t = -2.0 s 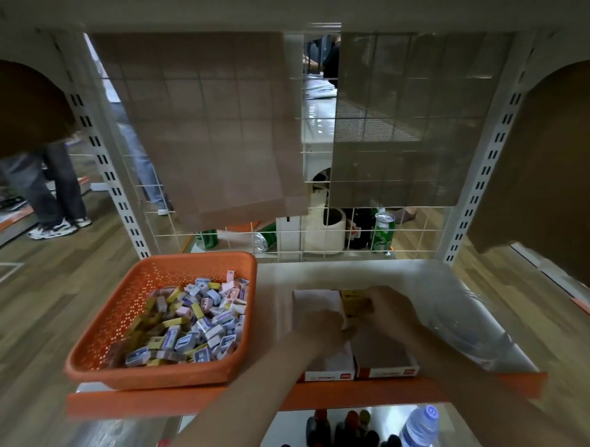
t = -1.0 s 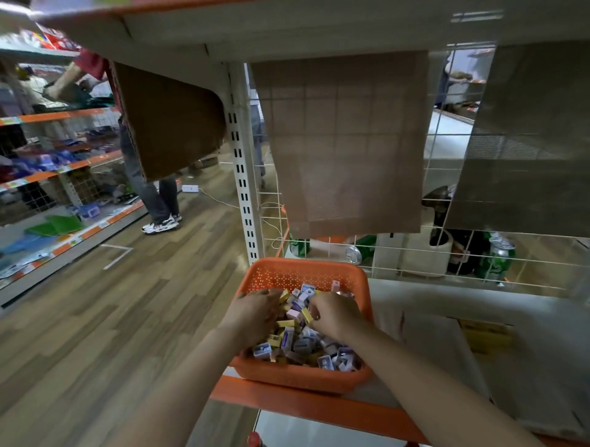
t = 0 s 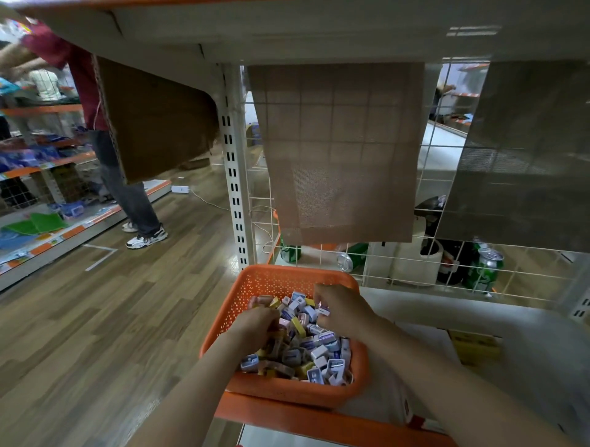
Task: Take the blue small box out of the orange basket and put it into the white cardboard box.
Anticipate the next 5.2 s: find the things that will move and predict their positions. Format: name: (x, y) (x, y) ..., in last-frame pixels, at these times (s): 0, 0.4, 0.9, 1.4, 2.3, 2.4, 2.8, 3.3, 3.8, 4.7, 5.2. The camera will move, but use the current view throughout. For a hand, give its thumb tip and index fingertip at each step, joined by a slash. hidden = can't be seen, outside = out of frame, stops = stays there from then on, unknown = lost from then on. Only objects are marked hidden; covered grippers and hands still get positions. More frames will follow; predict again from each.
small yellow box: hidden hidden (351, 308) (392, 314) (393, 320) (393, 320) (390, 317) (387, 319) (389, 319) (434, 327) (524, 326)
small blue and white box: (323, 312) (324, 316) (391, 307) (441, 320) (436, 329) (433, 329) (417, 337) (407, 342) stops
left hand: (273, 325)/(275, 322) (291, 312)/(295, 299) (347, 307)/(356, 292) (384, 319)/(390, 303) (389, 321)/(396, 305) (389, 322)/(395, 306) (386, 320)/(392, 304) (384, 320)/(390, 305) (385, 321)/(391, 304) (427, 331)/(429, 316) (490, 364)/(469, 357)
right hand: (316, 314)/(315, 301) (315, 314)/(320, 307) (389, 317)/(381, 308) (433, 332)/(430, 314) (431, 337)/(425, 329) (430, 336)/(424, 328) (414, 342)/(407, 335) (405, 336)/(400, 335) (406, 334)/(406, 339) (436, 339)/(444, 325) (516, 344)/(523, 329)

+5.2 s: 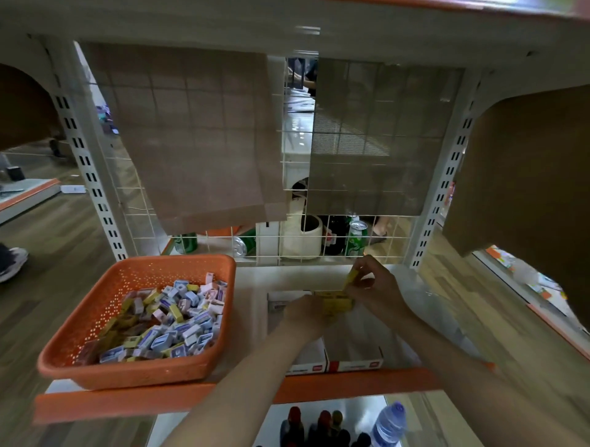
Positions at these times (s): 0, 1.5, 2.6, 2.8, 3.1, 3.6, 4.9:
small yellow box: (352, 276) (342, 307) hidden hidden hidden hidden hidden
left hand: (333, 311)/(323, 309) (324, 329)/(322, 314) (321, 325)/(318, 317) (324, 323)/(319, 318) (299, 281)/(301, 268) (135, 291)/(145, 287) (179, 283)/(188, 279)
right hand: (347, 291)/(352, 278) (341, 321)/(334, 298) (340, 310)/(344, 299) (341, 310)/(344, 300) (331, 282)/(333, 279) (199, 300)/(190, 295) (210, 285)/(206, 273)

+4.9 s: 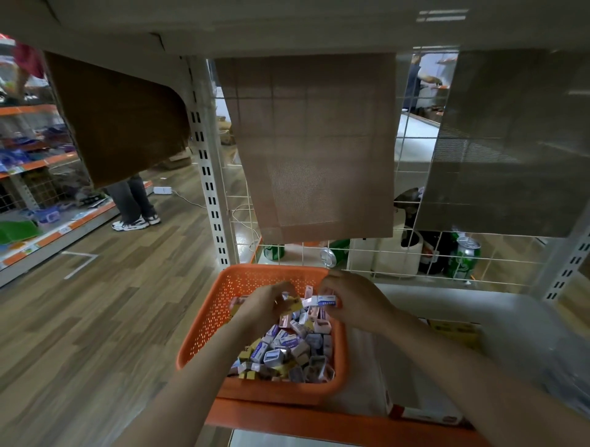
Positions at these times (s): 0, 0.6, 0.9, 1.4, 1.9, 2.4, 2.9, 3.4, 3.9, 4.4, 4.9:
small yellow box: (289, 299) (327, 288) (367, 295) (374, 310) (372, 314) (367, 316) (396, 320) (445, 309) (483, 325) (471, 344) (453, 343)
small blue and white box: (322, 300) (387, 294) (421, 306) (395, 327) (388, 328) (386, 325) hidden hidden hidden (390, 331) (390, 331)
left hand: (289, 297)/(297, 293) (329, 302)/(332, 286) (373, 302)/(364, 287) (376, 312)/(369, 295) (373, 321)/(369, 306) (370, 321)/(365, 306) (398, 326)/(392, 312) (449, 334)/(429, 306) (422, 340)/(411, 326) (463, 365)/(448, 361) (449, 373)/(440, 375)
right hand: (322, 303)/(317, 290) (381, 298)/(379, 286) (413, 311)/(408, 299) (390, 323)/(392, 315) (385, 323)/(383, 322) (383, 320)/(382, 320) (405, 329)/(406, 314) (451, 311)/(446, 294) (478, 339)/(477, 317) (472, 346)/(459, 332) (449, 342)/(444, 335)

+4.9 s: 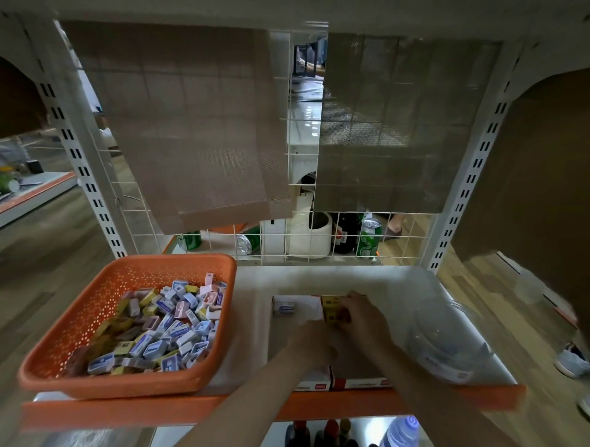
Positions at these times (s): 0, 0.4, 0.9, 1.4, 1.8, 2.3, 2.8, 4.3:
left hand: (329, 343)/(324, 346) (329, 343)/(324, 349) (340, 331)/(322, 343) (164, 285)/(166, 281) (126, 312)/(132, 300) (150, 332)/(149, 324) (150, 333)/(145, 328) (344, 308)/(359, 288)
right hand: (337, 315)/(334, 309) (339, 315)/(329, 310) (334, 311)/(331, 303) (208, 306)/(202, 300) (189, 328)/(182, 329) (189, 317)/(179, 301) (195, 320)/(187, 304) (442, 330)/(430, 306)

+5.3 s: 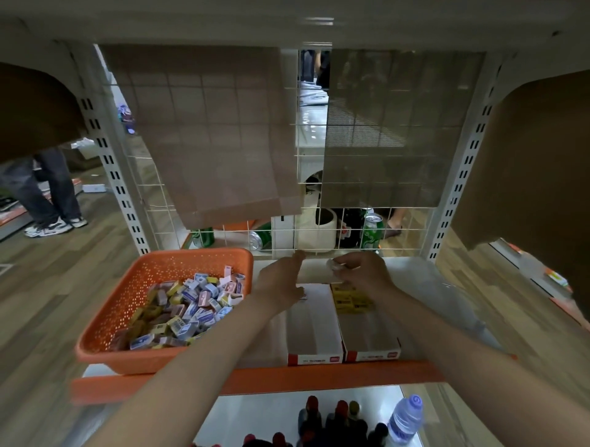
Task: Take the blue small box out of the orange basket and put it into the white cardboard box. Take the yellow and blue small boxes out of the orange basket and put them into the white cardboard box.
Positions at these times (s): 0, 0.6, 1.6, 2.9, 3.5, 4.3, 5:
small blue and white box: (336, 265) (305, 285) (299, 292) hidden hidden hidden hidden
small blue and white box: hidden hidden hidden hidden (199, 296) (252, 260) (322, 291)
small yellow box: hidden hidden hidden hidden hidden (223, 270) (285, 286)
left hand: (300, 284)/(306, 251) (291, 322)/(284, 311) (289, 328)/(290, 313) (169, 314)/(178, 307) (168, 317)/(189, 310) (217, 269)/(219, 263) (282, 282)/(285, 271)
right hand: (333, 271)/(333, 263) (308, 288)/(306, 281) (305, 292)/(302, 290) (213, 301)/(207, 304) (209, 293)/(199, 295) (248, 266)/(243, 255) (315, 291)/(316, 285)

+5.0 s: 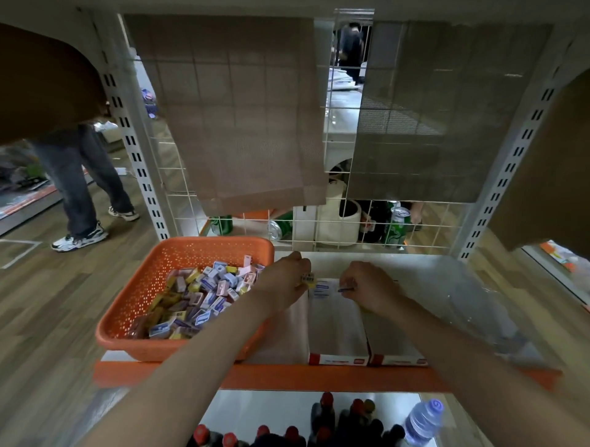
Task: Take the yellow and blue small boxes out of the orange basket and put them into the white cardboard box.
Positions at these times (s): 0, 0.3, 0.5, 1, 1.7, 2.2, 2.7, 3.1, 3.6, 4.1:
small yellow box: (308, 281) (308, 283) (308, 283) (306, 284) (317, 287) (360, 274) (396, 288) (401, 289) (389, 296) (392, 295)
left hand: (305, 277)/(308, 266) (304, 282)/(306, 271) (306, 282)/(305, 273) (304, 283)/(305, 274) (317, 287)/(321, 253) (338, 289)/(339, 272) (378, 317)/(355, 324) (377, 333)/(360, 337) (375, 331)/(362, 330) (373, 333)/(361, 337)
right hand: (339, 288)/(340, 281) (340, 287)/(339, 281) (336, 287)/(337, 282) (335, 287)/(335, 283) (321, 302)/(318, 281) (354, 287)/(359, 273) (393, 298)/(391, 286) (397, 292)/(389, 278) (390, 286)/(382, 285) (392, 306)/(380, 281)

